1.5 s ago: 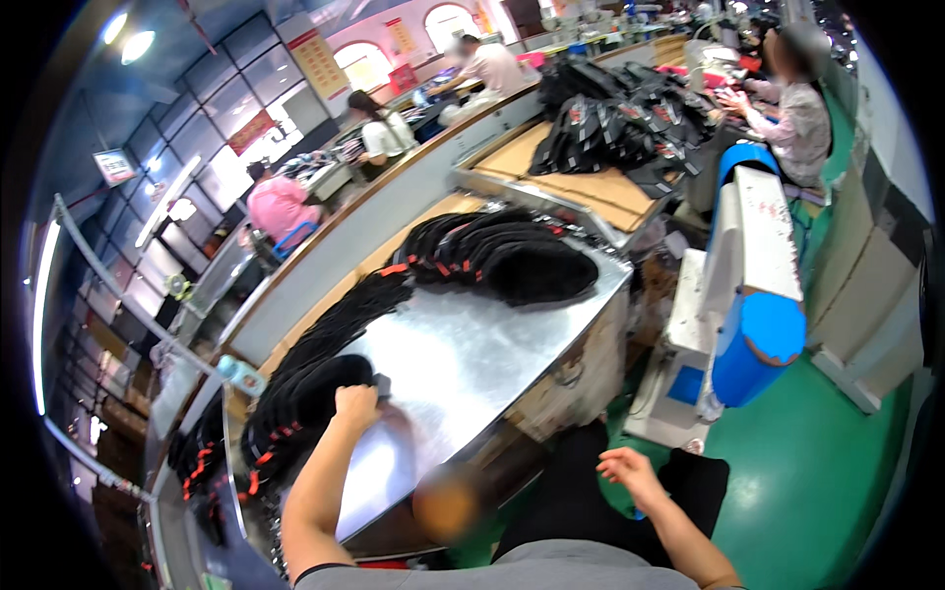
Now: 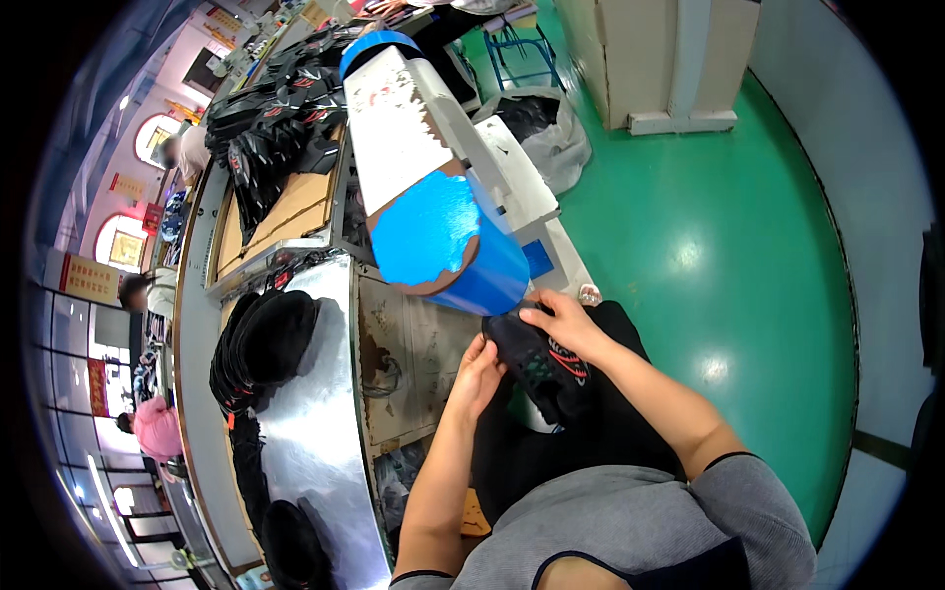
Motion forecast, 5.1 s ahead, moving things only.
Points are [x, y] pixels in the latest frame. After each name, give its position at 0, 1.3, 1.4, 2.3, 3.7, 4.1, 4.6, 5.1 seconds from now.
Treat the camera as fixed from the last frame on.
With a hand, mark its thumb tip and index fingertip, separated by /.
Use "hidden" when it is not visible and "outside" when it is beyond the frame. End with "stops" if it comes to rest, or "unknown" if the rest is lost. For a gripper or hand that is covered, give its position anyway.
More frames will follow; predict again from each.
black shoe upper with red trim: [540, 364] [523, 391] [532, 390] [530, 365] [480, 397] [495, 342] [507, 328] [440, 385]
left hand: [491, 343]/[501, 331] [480, 366]/[488, 355] [478, 372]/[477, 360] [497, 363]/[489, 355] [457, 392]/[469, 377] [479, 331]/[461, 304] [468, 288]/[470, 282] [478, 419]/[440, 386]
right hand: [525, 312]/[527, 309] [522, 346]/[519, 333] [543, 348]/[541, 334] [530, 357]/[529, 341] [517, 385]/[504, 379] [508, 324]/[504, 313] [520, 300]/[518, 294] [498, 380]/[494, 377]

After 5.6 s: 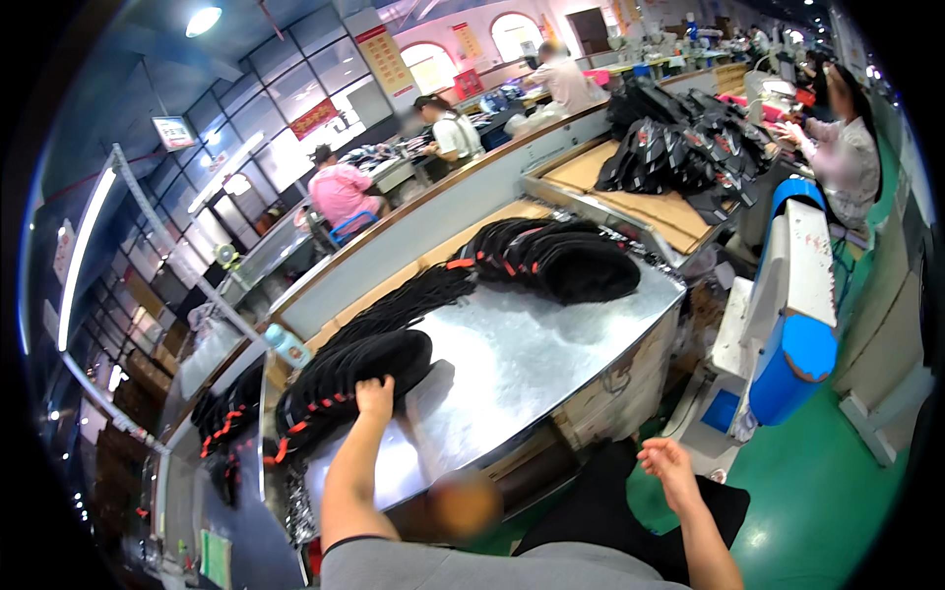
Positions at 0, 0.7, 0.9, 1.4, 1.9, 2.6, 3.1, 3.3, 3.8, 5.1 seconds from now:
black shoe upper with red trim: [588, 273] [588, 273] [607, 278] [645, 336] [642, 343] [678, 467] [713, 466] [710, 468] [732, 465] [710, 466]
stack of black shoe uppers: [539, 257] [559, 264] [572, 271] [573, 310] [545, 300] [568, 302] stops
left hand: [386, 392]/[386, 379] [502, 224]/[479, 225] [526, 238]/[514, 235] [518, 296]/[512, 285] [608, 355]/[616, 297] [676, 400]/[689, 413] [711, 421]/[715, 412] [722, 430]/[723, 412] [724, 424]/[725, 413] [685, 448]/[686, 438]
right hand: [652, 452]/[646, 447] [649, 364]/[656, 338] [618, 317]/[633, 279] [611, 319]/[621, 309] [645, 333]/[652, 330] [715, 502]/[718, 468] [736, 438]/[731, 442] [737, 443]/[729, 446] [756, 428]/[749, 432] [713, 465]/[716, 449]

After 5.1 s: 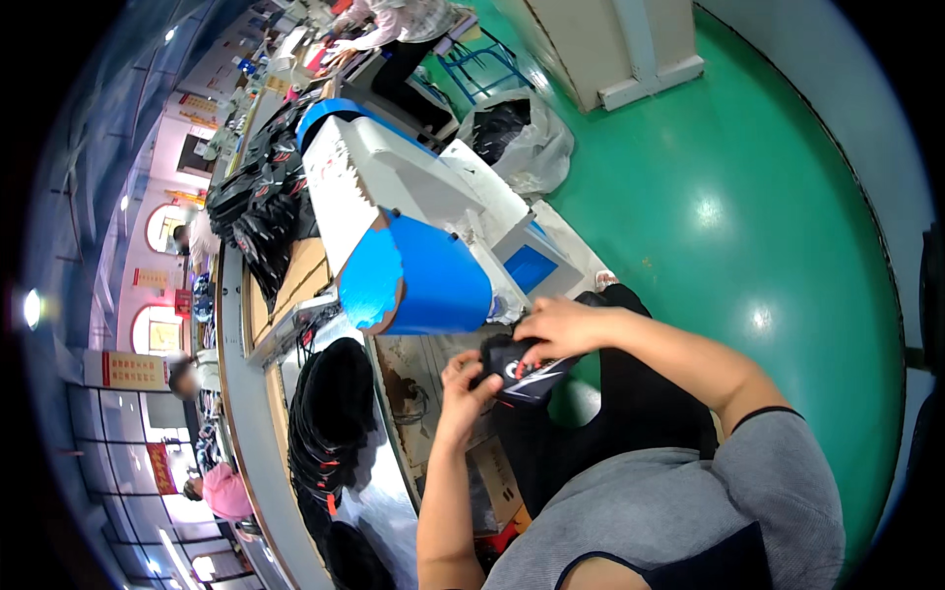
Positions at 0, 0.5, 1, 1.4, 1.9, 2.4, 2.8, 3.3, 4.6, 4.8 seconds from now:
black shoe upper with red trim: [529, 367] [527, 341] [520, 370] [475, 380] [504, 345] [510, 331] [490, 359] [307, 526] [344, 551] [344, 551]
black shoe upper with red trim: [338, 389] [338, 389] [338, 389] [338, 389] [338, 389] [338, 389] [338, 389] [338, 389] [432, 417] [491, 408]
left hand: [500, 381]/[491, 375] [468, 310]/[473, 304] [429, 362]/[458, 351] [462, 397]/[463, 374] [471, 336]/[464, 321] [474, 311]/[467, 301] [491, 366]/[474, 345] [368, 532]/[354, 518] [382, 413]/[397, 394] [443, 384]/[458, 362]
right hand: [530, 363]/[521, 343] [517, 314]/[518, 316] [538, 351]/[537, 353] [519, 361]/[499, 348] [506, 326]/[508, 319] [511, 296]/[514, 290] [523, 341]/[521, 329] [445, 397]/[436, 394] [459, 421]/[435, 412] [528, 421]/[511, 413]

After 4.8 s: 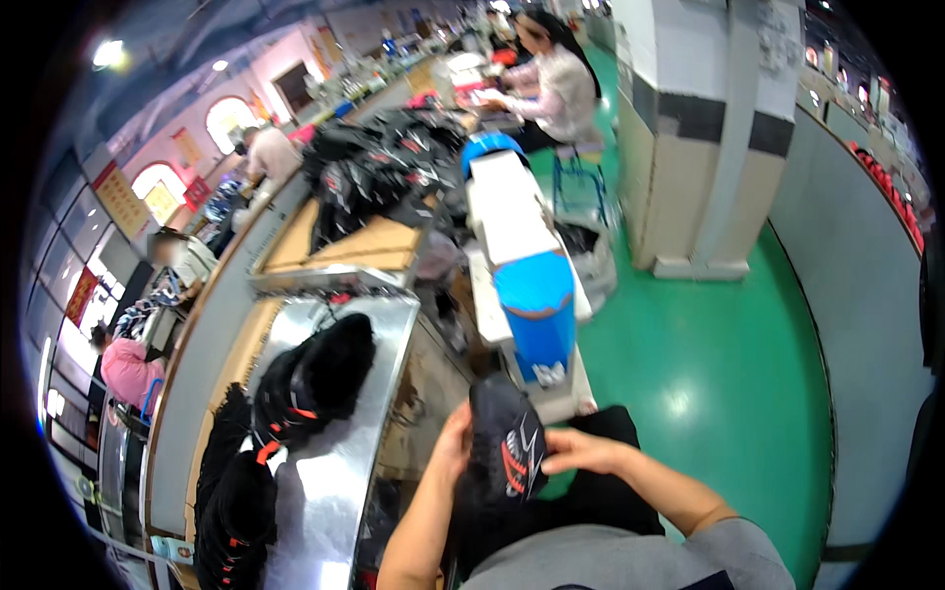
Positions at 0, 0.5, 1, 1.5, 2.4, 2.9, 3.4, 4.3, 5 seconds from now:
black shoe upper with red trim: [503, 442] [546, 428] [548, 419] [534, 444] [570, 456] [542, 415] [553, 402] [505, 414] [535, 397]
left hand: [469, 404]/[484, 395] [510, 400]/[516, 393] [523, 394]/[521, 381] [501, 435]/[506, 425] [519, 475]/[507, 457] [496, 388]/[498, 383] [522, 362]/[523, 360] [481, 421]/[488, 407] [511, 371]/[502, 358]
right hand: [541, 462]/[523, 452] [557, 391]/[557, 402] [571, 388]/[566, 398] [533, 409]/[533, 419] [615, 406]/[622, 377] [543, 399]/[541, 392] [560, 388]/[555, 390] [542, 418]/[533, 398] [541, 379]/[546, 377]

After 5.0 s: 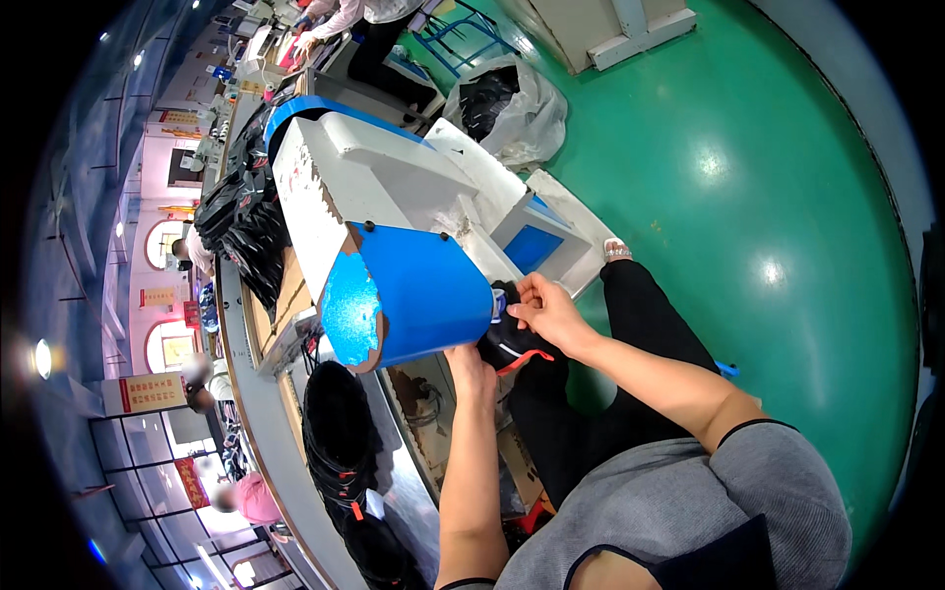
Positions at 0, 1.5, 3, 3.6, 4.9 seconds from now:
black shoe upper with red trim: [514, 333] [370, 550] stops
black shoe upper with red trim: [340, 413] [340, 413] [560, 346] [559, 328] [556, 366]
left hand: [475, 317]/[460, 305] [406, 531]/[394, 529] [500, 339]/[509, 322] [496, 327]/[500, 311] [524, 391]/[508, 383]
right hand: [509, 308]/[516, 299] [384, 445]/[355, 421] [528, 299]/[538, 303] [530, 276]/[536, 284] [558, 372]/[547, 352]

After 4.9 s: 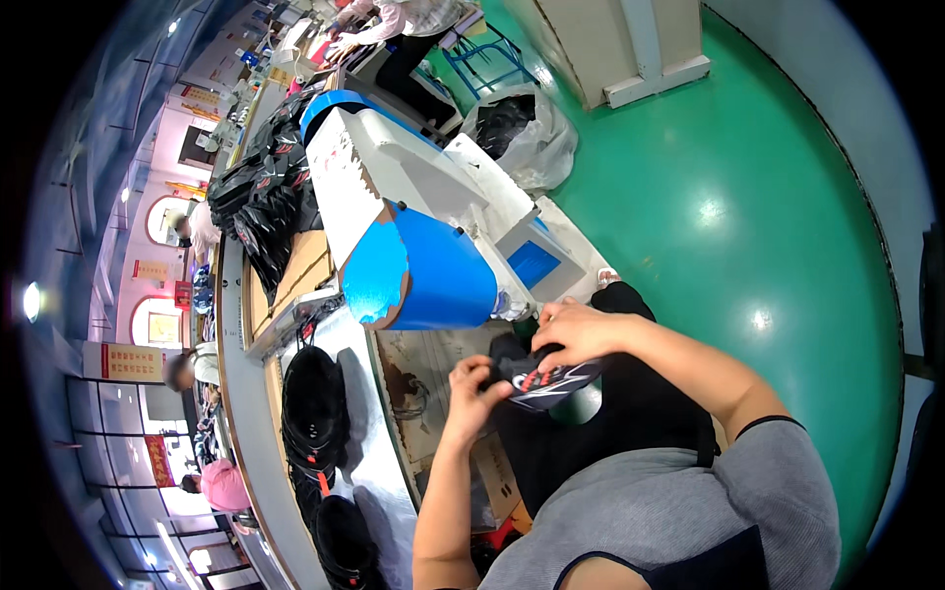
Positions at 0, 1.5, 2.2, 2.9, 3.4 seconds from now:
black shoe upper with red trim: [545, 372] [538, 333] [467, 366] [508, 336] [501, 353]
left hand: [512, 392]/[497, 383] [469, 314]/[468, 298] [474, 379]/[458, 350] [460, 308]/[474, 302] [499, 356]/[487, 337]
right hand: [547, 374]/[538, 356] [531, 309]/[531, 316] [513, 351]/[502, 332] [507, 306]/[508, 298] [536, 341]/[534, 335]

